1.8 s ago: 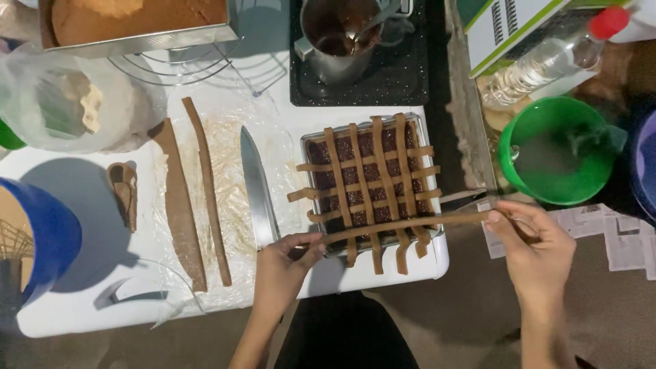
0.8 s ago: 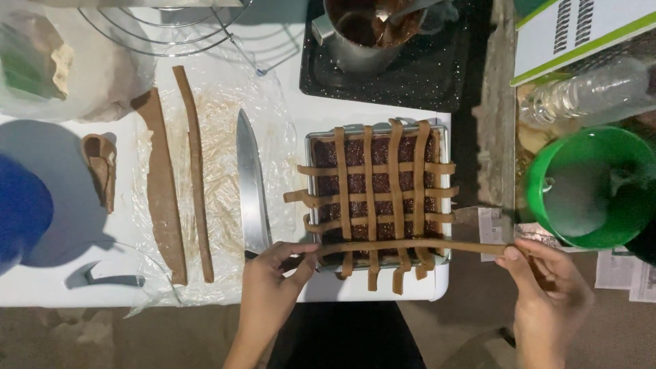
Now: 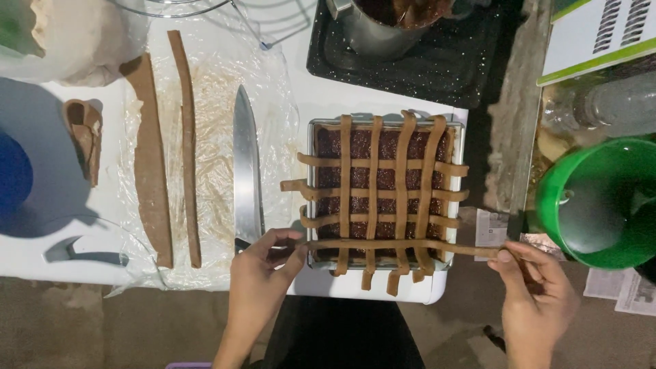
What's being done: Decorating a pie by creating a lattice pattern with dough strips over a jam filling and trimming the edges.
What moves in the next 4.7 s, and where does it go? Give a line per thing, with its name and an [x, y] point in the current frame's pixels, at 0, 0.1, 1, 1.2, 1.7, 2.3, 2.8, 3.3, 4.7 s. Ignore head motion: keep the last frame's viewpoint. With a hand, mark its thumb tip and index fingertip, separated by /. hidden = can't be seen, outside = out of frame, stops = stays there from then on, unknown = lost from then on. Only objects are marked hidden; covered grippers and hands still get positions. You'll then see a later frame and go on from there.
long dough strip: [398, 244] [396, 245] [384, 241] [384, 243] [384, 241] [397, 247] [402, 253] [383, 244] [367, 232]
lattice dough strip: [425, 191] [425, 191] [425, 191] [425, 191] [425, 191] [425, 191] [425, 191] [424, 205] [431, 204]
left hand: [303, 249]/[299, 237] [304, 249]/[299, 238] [311, 247]/[300, 234] [309, 244]/[299, 230] [333, 266]/[322, 248] [457, 288]/[473, 267] [416, 291]/[410, 274] [393, 291]/[384, 273] [464, 271]/[457, 257]
right hand: [502, 254]/[510, 246] [494, 252]/[505, 242] [456, 246]/[471, 230] [455, 245]/[465, 230] [472, 258]/[476, 244] [474, 290]/[484, 271] [444, 294]/[449, 283] [439, 301]/[434, 295] [512, 282]/[515, 277]

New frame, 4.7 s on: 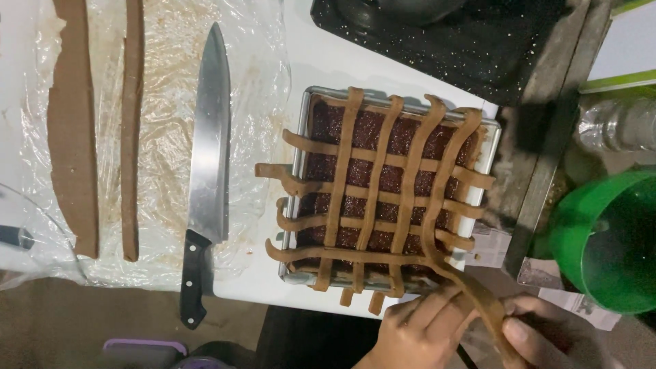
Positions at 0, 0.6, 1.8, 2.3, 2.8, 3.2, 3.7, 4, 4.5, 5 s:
long dough strip: [369, 257] [373, 256] [373, 256] [373, 256] [373, 256] [373, 256] [373, 256] [373, 256] [362, 239] [351, 253]
lattice dough strip: [433, 217] [428, 224] [432, 222] [432, 222] [432, 221] [438, 196] stops
left hand: [475, 318]/[469, 299] [401, 321]/[401, 320] [411, 314]/[416, 277] [418, 311]/[426, 276] [415, 318]/[419, 283] [359, 331]/[362, 306] [367, 319]/[360, 298] [367, 313]/[359, 298] [364, 318]/[357, 299] [354, 320]/[351, 295]
right hand: [512, 324]/[512, 316] [451, 359]/[451, 342] [445, 359]/[441, 353] unknown

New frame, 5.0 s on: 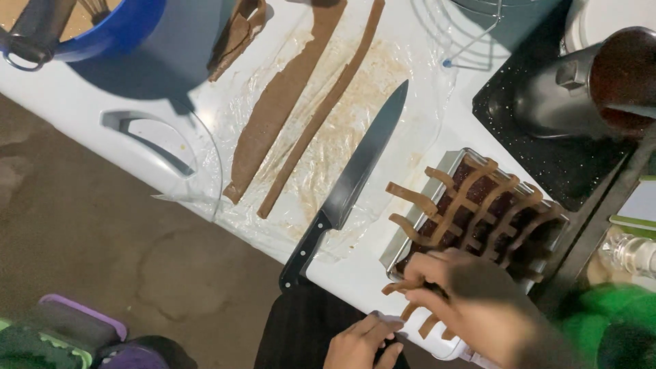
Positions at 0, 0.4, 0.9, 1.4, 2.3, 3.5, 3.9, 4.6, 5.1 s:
long dough strip: [451, 282] [473, 311] [522, 357] outside [490, 356] hidden [443, 290] stops
lattice dough strip: [498, 232] [498, 232] [502, 289] [543, 307] [562, 258] [566, 264] [576, 291] [574, 307] [538, 284]
left hand: [397, 348]/[398, 325] [431, 343]/[425, 316] [456, 368]/[443, 365] [544, 345]/[519, 343] [551, 308]/[533, 295] [553, 306]/[528, 301] [558, 331]/[538, 322] outside [456, 366]/[449, 356]
right hand: [413, 298]/[417, 284] [524, 368]/[517, 345] outside outside outside [420, 296]/[407, 281] [390, 347]/[377, 333] outside/[430, 348] [464, 350]/[464, 338]

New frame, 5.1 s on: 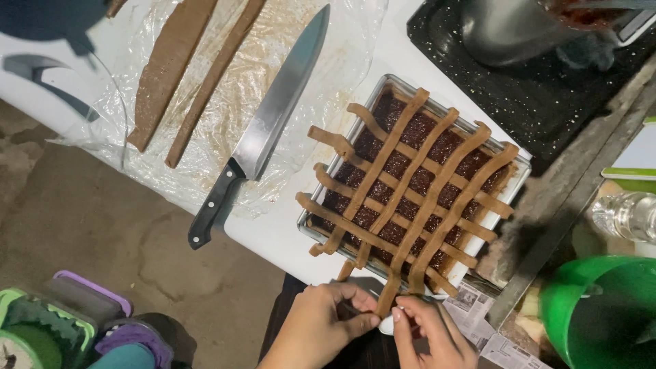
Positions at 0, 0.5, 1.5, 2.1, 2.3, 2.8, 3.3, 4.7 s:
long dough strip: [375, 242] [375, 242] [372, 236] [379, 239] [375, 238] [377, 238] [378, 240] [387, 270]
lattice dough strip: [424, 212] [403, 138] stops
thin lattice dough strip: [397, 195] [397, 195] [397, 195] [397, 195] [397, 195] [397, 195] [397, 195] [404, 161]
short dough piece: hidden hidden hidden [355, 280] [349, 298] [202, 98] [213, 108] [213, 108]
left hand: [377, 323]/[373, 314] [344, 291]/[331, 273] [352, 269]/[336, 265] [361, 301]/[353, 291] [351, 322]/[346, 312] [208, 131]/[191, 105] [342, 269]/[333, 262] [402, 302]/[397, 286]
right hand: [399, 309]/[400, 297] [361, 236]/[355, 220] [344, 219]/[334, 199] [365, 224]/[359, 201] [367, 226]/[358, 206] [374, 232]/[374, 219] [401, 248]/[393, 224] [363, 244]/[349, 238]

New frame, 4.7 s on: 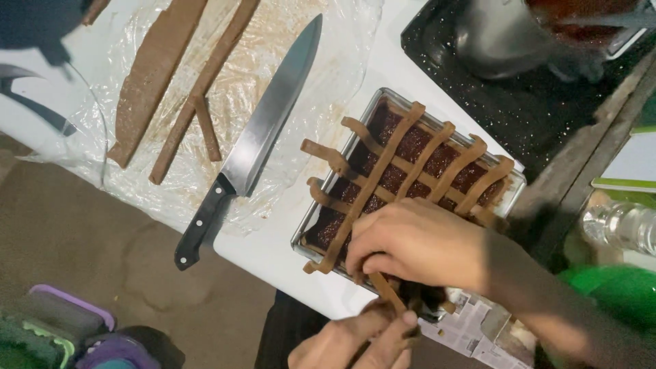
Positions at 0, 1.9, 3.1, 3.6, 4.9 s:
long dough strip: [385, 289] [380, 279] [352, 239] [358, 241] hidden
thin lattice dough strip: [408, 182] [403, 186] [407, 195] [411, 197] [400, 194]
left hand: [408, 331]/[404, 316] [393, 317]/[386, 307] [329, 236]/[316, 234] [327, 235]/[314, 232] [360, 292]/[361, 280]
right hand: [367, 269]/[351, 261] [418, 261]/[406, 263] [387, 285]/[368, 277] [394, 271]/[376, 259] [300, 292]/[308, 286]

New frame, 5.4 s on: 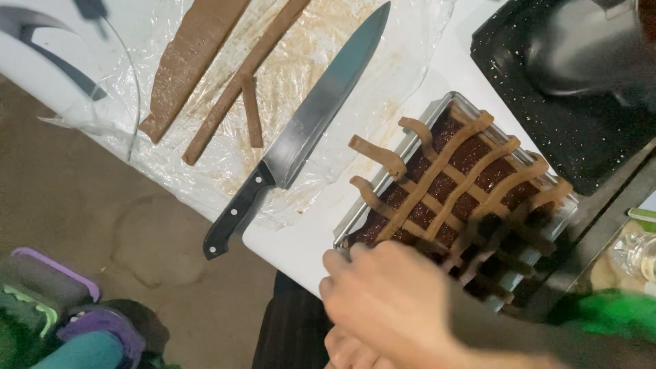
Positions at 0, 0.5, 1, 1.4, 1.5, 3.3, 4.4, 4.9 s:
long dough strip: [451, 277] [406, 287] [400, 262] [388, 256] [381, 257] [404, 304] stops
lattice dough strip: [414, 199] [427, 199] [429, 204] [430, 207] [428, 209] [403, 230] stops
left hand: [413, 325]/[413, 317] [393, 282]/[382, 277] [373, 257]/[361, 250] [371, 253]/[357, 246] [371, 253]/[355, 249] [337, 324]/[330, 295] [337, 311]/[324, 290] [307, 264]/[291, 259]
right hand: [365, 317]/[370, 297] [465, 299]/[446, 267] [464, 333]/[441, 304] [436, 335]/[420, 304] [429, 333]/[401, 307] [372, 341]/[389, 332] [369, 337]/[382, 322] outside/[418, 360]

